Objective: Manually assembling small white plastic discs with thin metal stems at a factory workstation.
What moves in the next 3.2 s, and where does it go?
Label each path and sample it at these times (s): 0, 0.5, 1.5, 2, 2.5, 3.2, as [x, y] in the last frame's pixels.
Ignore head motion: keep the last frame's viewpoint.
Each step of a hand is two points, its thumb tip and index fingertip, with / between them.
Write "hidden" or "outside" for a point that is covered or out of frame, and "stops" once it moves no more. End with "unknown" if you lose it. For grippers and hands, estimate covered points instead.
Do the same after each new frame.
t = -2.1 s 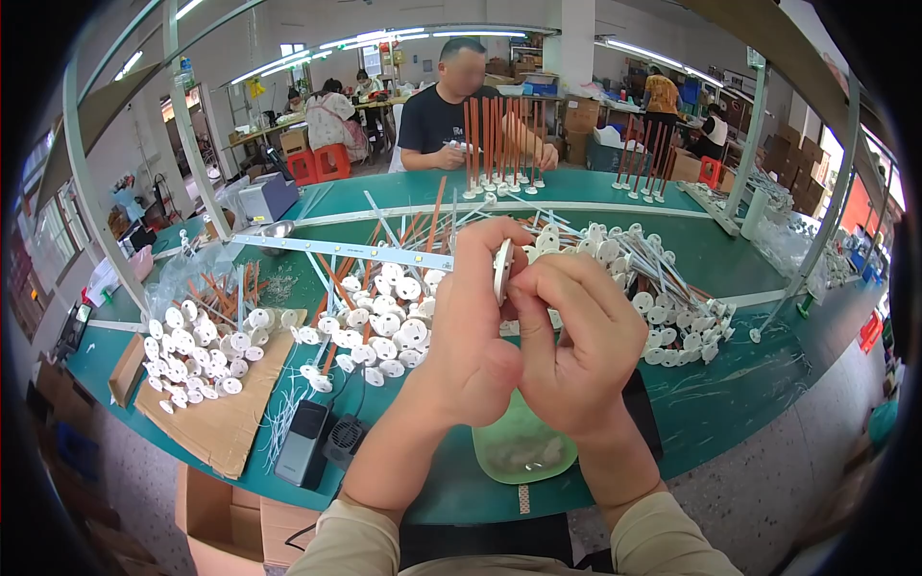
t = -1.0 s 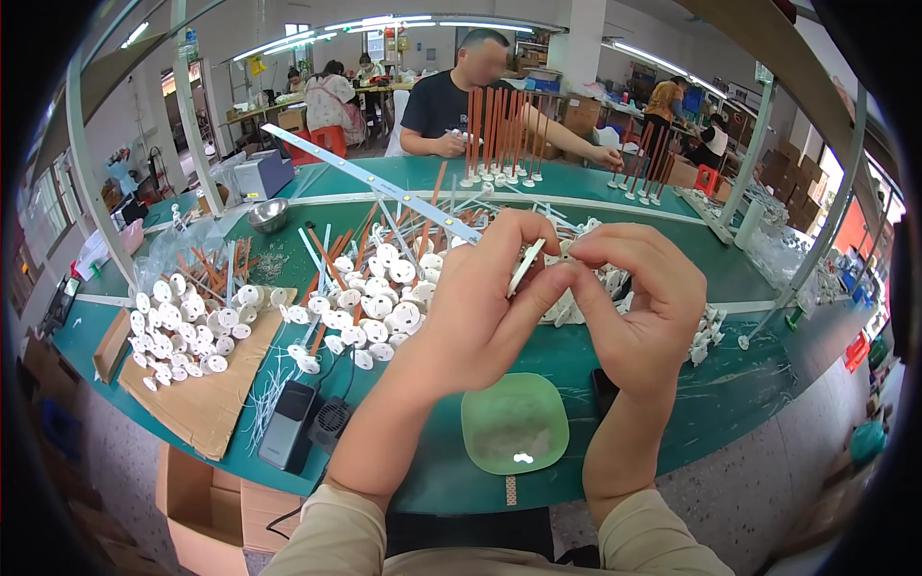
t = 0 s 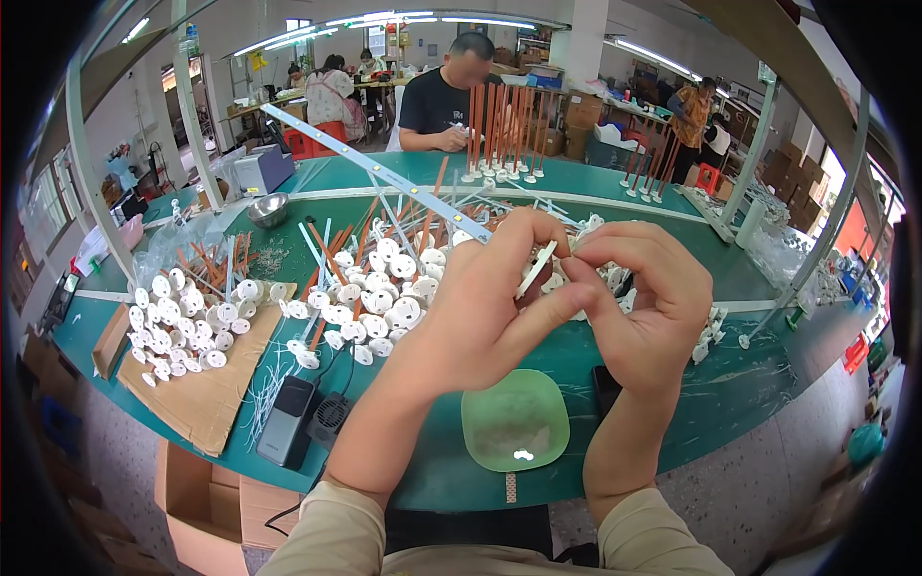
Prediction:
LED strip with white disc base: [413, 190] [420, 190] [493, 188] [312, 228] [207, 275] hidden
left hand: [568, 281]/[561, 255] [577, 281]/[563, 250] [623, 327]/[584, 211] [612, 485]/[569, 460] outside/[512, 575] outside/[507, 535]
right hand: [571, 269]/[586, 251] [565, 273]/[584, 251] [567, 309]/[582, 251] [342, 257]/[324, 222] [215, 285]/[218, 270] [308, 297]/[316, 278]

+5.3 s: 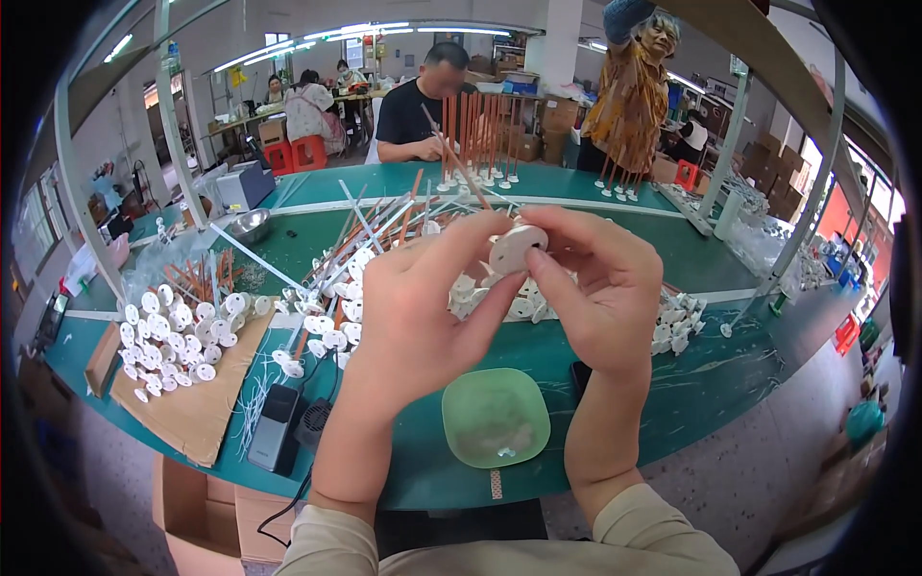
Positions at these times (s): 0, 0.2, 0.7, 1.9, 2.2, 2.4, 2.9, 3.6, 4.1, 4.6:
LED strip with white disc base: [477, 193] [481, 194] [472, 183] hidden hidden hidden hidden hidden [373, 198] [386, 190]
left hand: [513, 280]/[509, 224] [509, 284]/[499, 235] [501, 280]/[503, 228] [463, 299]/[460, 256] [418, 282]/[416, 247] [401, 283]/[401, 251] [403, 272]/[409, 241] [402, 229]/[413, 205] [414, 254]/[440, 210] [438, 272]/[459, 230]
right hand: [534, 253]/[528, 210] [528, 265]/[518, 235] [523, 263]/[514, 233] [562, 232]/[562, 194] [513, 380]/[513, 370] [525, 399]/[536, 393] [533, 401]/[537, 398] [514, 390]/[514, 387] [515, 399]/[514, 396] [490, 279]/[481, 274]

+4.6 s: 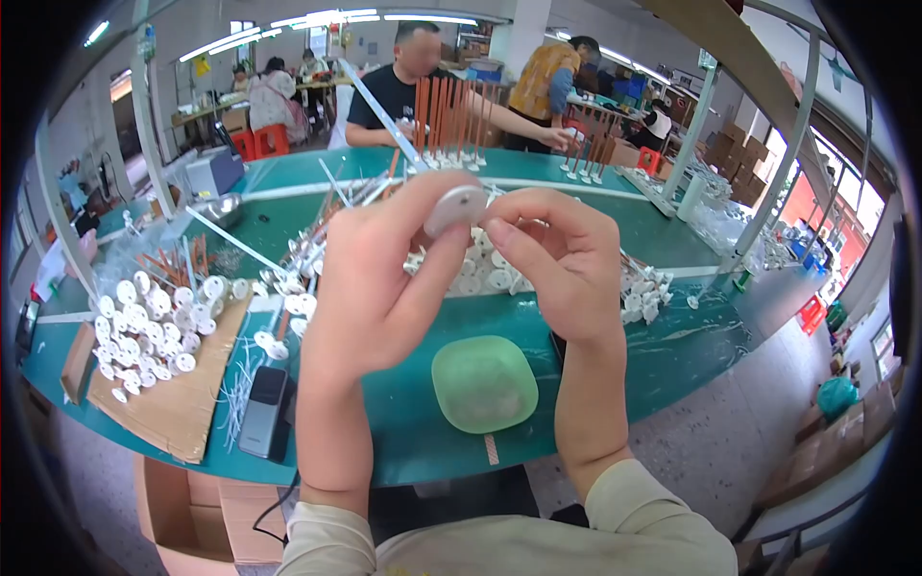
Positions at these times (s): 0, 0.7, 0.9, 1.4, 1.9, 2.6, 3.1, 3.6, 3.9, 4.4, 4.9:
LED strip with white disc base: [408, 150] [441, 168] [440, 162] [446, 163] [384, 173] [370, 189] [376, 175] [367, 163] [359, 166] [383, 158] [430, 133]
left hand: [454, 225]/[474, 187] [482, 240]/[475, 218] [480, 241]/[475, 221] [482, 250]/[479, 228] [473, 222]/[472, 170] [470, 226]/[468, 171] [471, 223]/[474, 175] [462, 217]/[469, 169] [461, 219]/[470, 172] [471, 224]/[479, 165] [476, 283]/[455, 190]
right hand: [496, 235]/[488, 230] [496, 233]/[489, 244] [498, 244]/[490, 249] [514, 249]/[512, 245] [508, 218]/[514, 215] [499, 221]/[499, 217] [502, 219]/[500, 217] [481, 221]/[478, 206] [484, 212]/[476, 204] [492, 220]/[490, 200] [511, 204]/[526, 171]

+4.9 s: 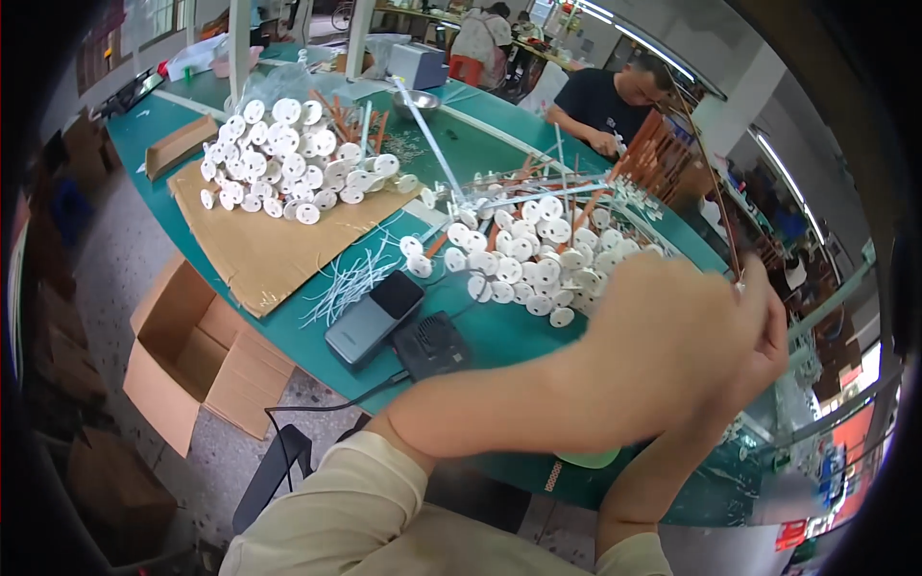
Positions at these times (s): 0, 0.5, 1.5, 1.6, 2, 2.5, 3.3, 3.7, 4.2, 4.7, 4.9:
LED strip with white disc base: [717, 194] [421, 131] hidden hidden hidden hidden hidden hidden hidden hidden hidden
LED strip with white disc base: [435, 148] [465, 137] [519, 119] [554, 116] [758, 246] [744, 276] [740, 240] [738, 296] hidden hidden hidden
left hand: [695, 348]/[733, 266] [730, 410]/[725, 401] [762, 420]/[759, 355] [763, 380]/[741, 338] [697, 301]/[756, 230] [712, 357]/[739, 343] [722, 343]/[753, 320] [727, 341]/[757, 309] [648, 389]/[674, 356] [642, 379]/[669, 348] [644, 374]/[671, 344]
right hand: [724, 293]/[750, 275] [407, 144]/[425, 123] [495, 150]/[506, 161] [517, 139]/[524, 149] [714, 245]/[757, 234] [764, 323]/[772, 308] [751, 347]/[772, 339] [768, 328]/[787, 318] [596, 403]/[596, 391] [588, 411]/[592, 397] [590, 413]/[593, 404]

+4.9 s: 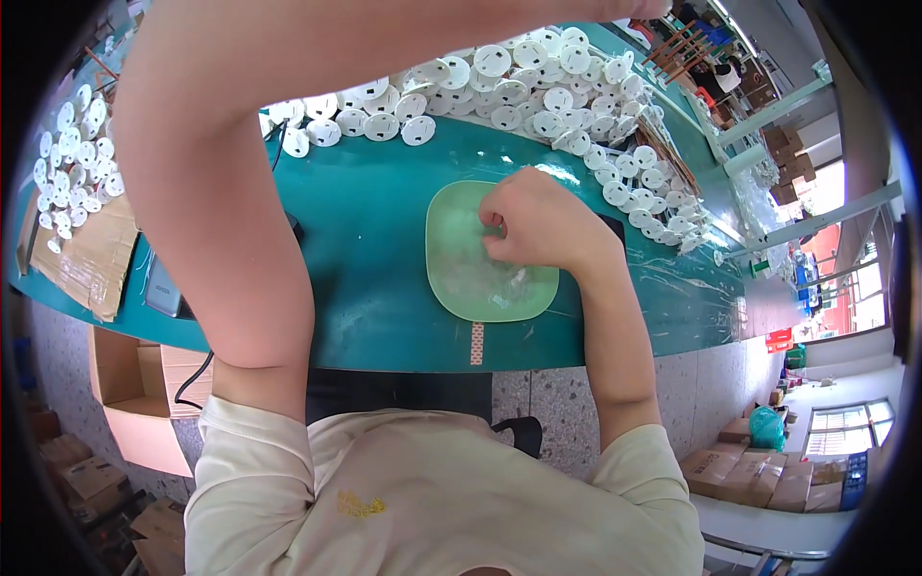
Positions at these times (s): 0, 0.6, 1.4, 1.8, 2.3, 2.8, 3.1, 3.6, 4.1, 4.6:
left hand: [511, 151]/[549, 73] outside outside [665, 5]/outside outside outside outside outside outside outside
right hand: [501, 237]/[502, 223] [554, 180]/[551, 169] [721, 12]/outside [720, 8]/outside [546, 151]/[540, 139] outside outside outside outside outside

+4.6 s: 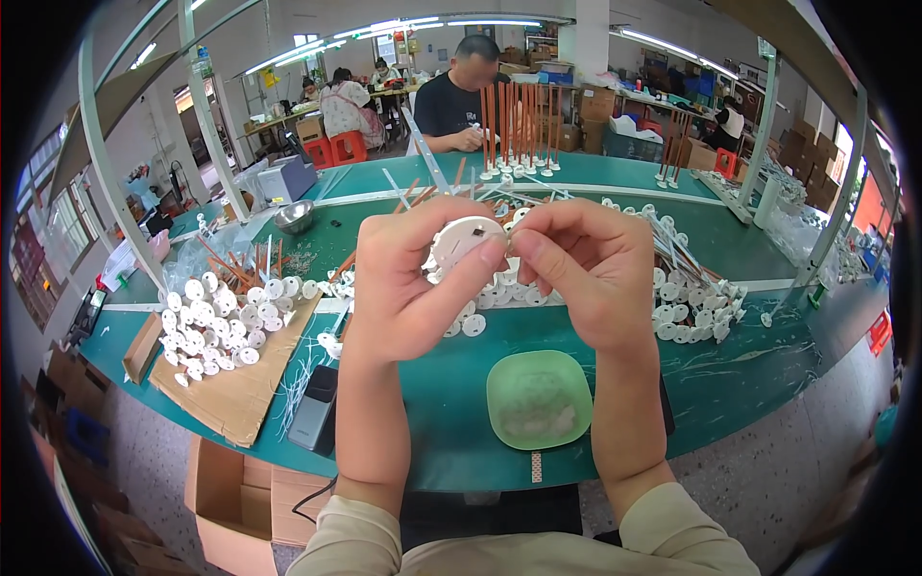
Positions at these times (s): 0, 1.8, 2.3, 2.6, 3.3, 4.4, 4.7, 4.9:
LED strip with white disc base: [438, 179] [365, 215] [367, 215] [380, 221] [566, 214] [251, 277] stops
left hand: [486, 245]/[490, 233] [493, 262]/[489, 176] [477, 256]/[472, 172] [501, 263]/[496, 172] [501, 291]/[470, 175] [563, 285]/[575, 257] [566, 293]/[581, 246] [568, 289]/[584, 249]
right hand: [516, 243]/[511, 232] [519, 236]/[520, 233] [506, 250]/[516, 232] [519, 245]/[531, 235] [537, 242]/[577, 179] [252, 272]/[252, 264] [269, 262]/[267, 256] [276, 279]/[265, 271]

